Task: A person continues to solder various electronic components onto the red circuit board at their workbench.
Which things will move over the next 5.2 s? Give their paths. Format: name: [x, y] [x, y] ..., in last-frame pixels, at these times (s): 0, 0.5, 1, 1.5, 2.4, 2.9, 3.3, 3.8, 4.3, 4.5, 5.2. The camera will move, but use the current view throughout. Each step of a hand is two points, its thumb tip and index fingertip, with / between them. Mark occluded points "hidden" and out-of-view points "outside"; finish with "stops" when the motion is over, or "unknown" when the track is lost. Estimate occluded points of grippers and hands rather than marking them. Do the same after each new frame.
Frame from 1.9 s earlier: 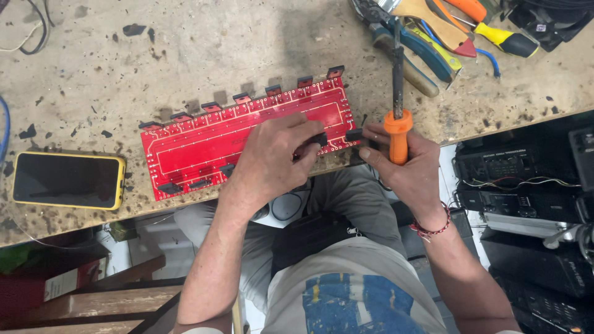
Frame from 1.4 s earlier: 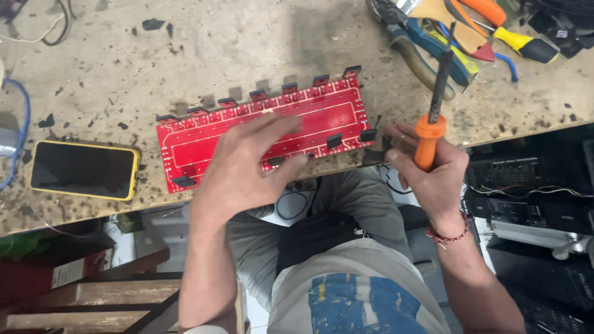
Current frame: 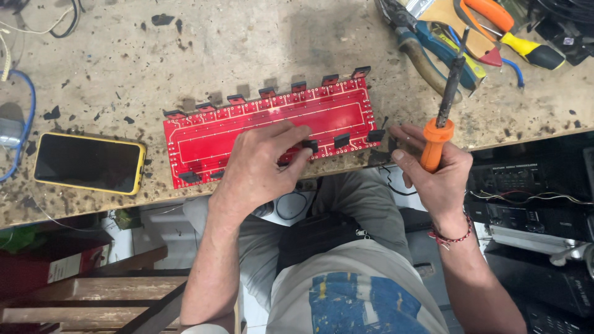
left hand: [305, 151]/[313, 136] [305, 155]/[318, 139] [306, 155]/[318, 140] [305, 155]/[314, 136] [272, 162]/[279, 162] [275, 159]/[279, 152] [277, 161]/[282, 154] [252, 159]/[251, 135] [246, 165]/[248, 154] stops

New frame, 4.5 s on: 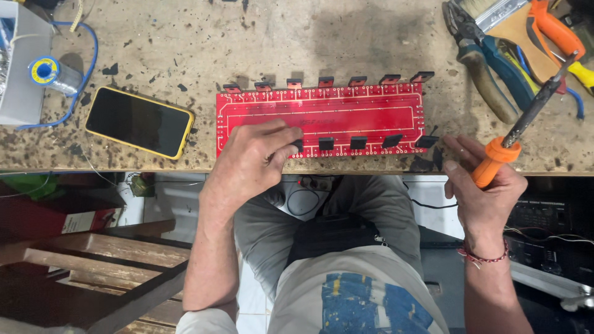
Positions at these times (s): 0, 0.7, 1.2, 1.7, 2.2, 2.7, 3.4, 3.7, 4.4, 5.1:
orange-handled soldering iron: [509, 141] [508, 142] [508, 142] [497, 143] [510, 193] [531, 185] [501, 227] [492, 228] [462, 215] [463, 212]
thin solder wire: [99, 173] [99, 173] [99, 173] hidden hidden hidden [435, 163] [437, 165] [415, 165] [414, 166]
left hand: [297, 146]/[302, 136] [294, 145]/[300, 135] [292, 143]/[301, 135] [167, 153]/[178, 149] [255, 189]/[249, 170] [271, 226]/[271, 213] [396, 183]/[402, 180] [399, 187]/[406, 181] [381, 185]/[387, 186] [381, 188]/[386, 187]
right hand: [448, 163]/[458, 144] [448, 165]/[458, 146] [447, 165]/[458, 142] [441, 165]/[448, 147] [474, 180]/[487, 159] [474, 206]/[485, 182] [502, 257]/[524, 239] [494, 259]/[511, 238] [471, 245]/[482, 222] [472, 240]/[480, 218]

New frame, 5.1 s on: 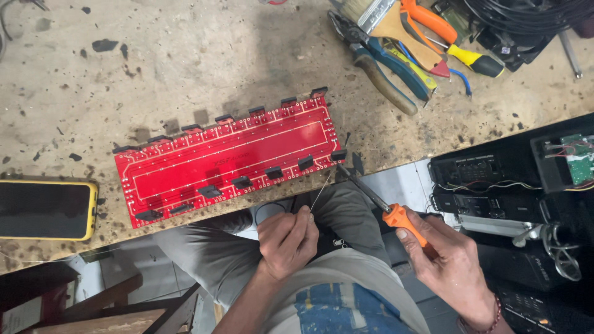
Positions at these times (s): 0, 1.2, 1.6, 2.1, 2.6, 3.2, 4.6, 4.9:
orange-handled soldering iron: [390, 211] [392, 208] [391, 210] [391, 211] [390, 211] [400, 216] [367, 214] [367, 214]
thin solder wire: [320, 192] [321, 190] [322, 188] [323, 187] [323, 184] [317, 191] [296, 192] [297, 191]
left hand: [307, 211]/[309, 210] [307, 208]/[311, 209] [311, 205]/[313, 207] [313, 202]/[314, 204] [311, 201]/[315, 201] [305, 210]/[308, 208] [284, 210]/[287, 211] [284, 209]/[288, 209]
right hand: [404, 236]/[405, 213] [407, 236]/[409, 210] [404, 239]/[409, 212] [404, 239]/[408, 213] [403, 238]/[407, 212] [412, 244]/[422, 220] [381, 243]/[383, 213] [381, 243]/[383, 213]

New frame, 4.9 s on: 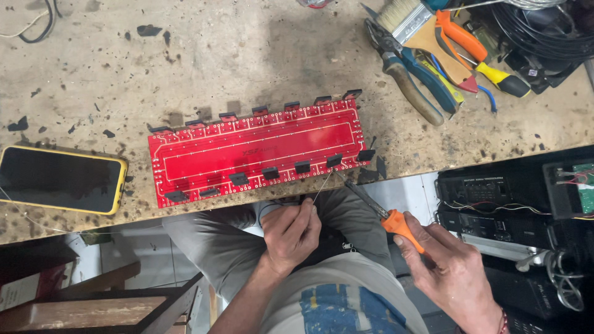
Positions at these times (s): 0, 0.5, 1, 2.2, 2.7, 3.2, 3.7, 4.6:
orange-handled soldering iron: [388, 216] [388, 217] [387, 217] [389, 220] [374, 223] [388, 222] stops
thin solder wire: [322, 187] [322, 185] [324, 183] [324, 184] [300, 190] [322, 185] stops
left hand: [307, 204]/[313, 203] [312, 201]/[315, 201] [312, 197]/[316, 197] [313, 194]/[318, 197] [293, 202]/[296, 201] [312, 196]/[316, 199] [311, 193]/[316, 194] [313, 191]/[318, 192]
right hand: [400, 246]/[404, 216] [400, 245]/[403, 218] [400, 246]/[403, 218] [401, 249]/[407, 223] [388, 248]/[391, 224] [400, 250]/[407, 226] [398, 247]/[402, 220] [399, 247]/[402, 221]

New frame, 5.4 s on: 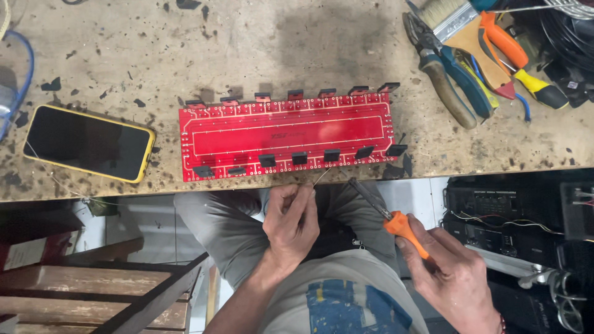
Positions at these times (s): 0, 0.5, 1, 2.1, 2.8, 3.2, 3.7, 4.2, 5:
orange-handled soldering iron: [391, 218] [386, 215] [385, 215] [373, 225] [372, 227] [372, 226] [379, 229] [373, 224] [373, 225]
left hand: [309, 191]/[309, 184] [310, 188]/[311, 182] [311, 187]/[312, 181] [315, 182]/[316, 178] [317, 180]/[318, 173] [319, 179]/[319, 171] [306, 186]/[311, 174] [312, 181]/[312, 174] [314, 180]/[317, 171]
right hand: [404, 246]/[409, 220] [398, 243]/[402, 217] [398, 244]/[399, 217] [384, 261]/[389, 232] [382, 262]/[386, 234] [382, 260]/[387, 233] [395, 260]/[396, 235] [385, 257]/[387, 230] [384, 259]/[387, 232]

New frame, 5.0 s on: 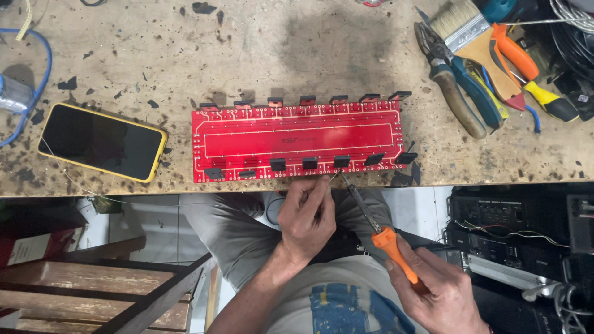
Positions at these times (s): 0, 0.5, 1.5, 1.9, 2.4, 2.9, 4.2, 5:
orange-handled soldering iron: [381, 232] [380, 233] [370, 235] [360, 236] [381, 238] [393, 234] [386, 239] [358, 236]
thin solder wire: [334, 176] [335, 175] [300, 186] [296, 185] [79, 205] [79, 205] [79, 205] [291, 188]
left hand: [324, 185]/[327, 177] [326, 183]/[329, 175] [290, 198]/[292, 187] [289, 193]/[284, 189] [299, 176]/[277, 143] [305, 168]/[287, 135] [297, 173]/[254, 134] [281, 199]/[274, 191]
right hand: [391, 266]/[395, 239] [391, 266]/[396, 240] [382, 268]/[389, 243] [371, 269]/[376, 243] [392, 270]/[396, 246] [401, 267]/[411, 246] [395, 272]/[404, 252] [371, 266]/[372, 245]

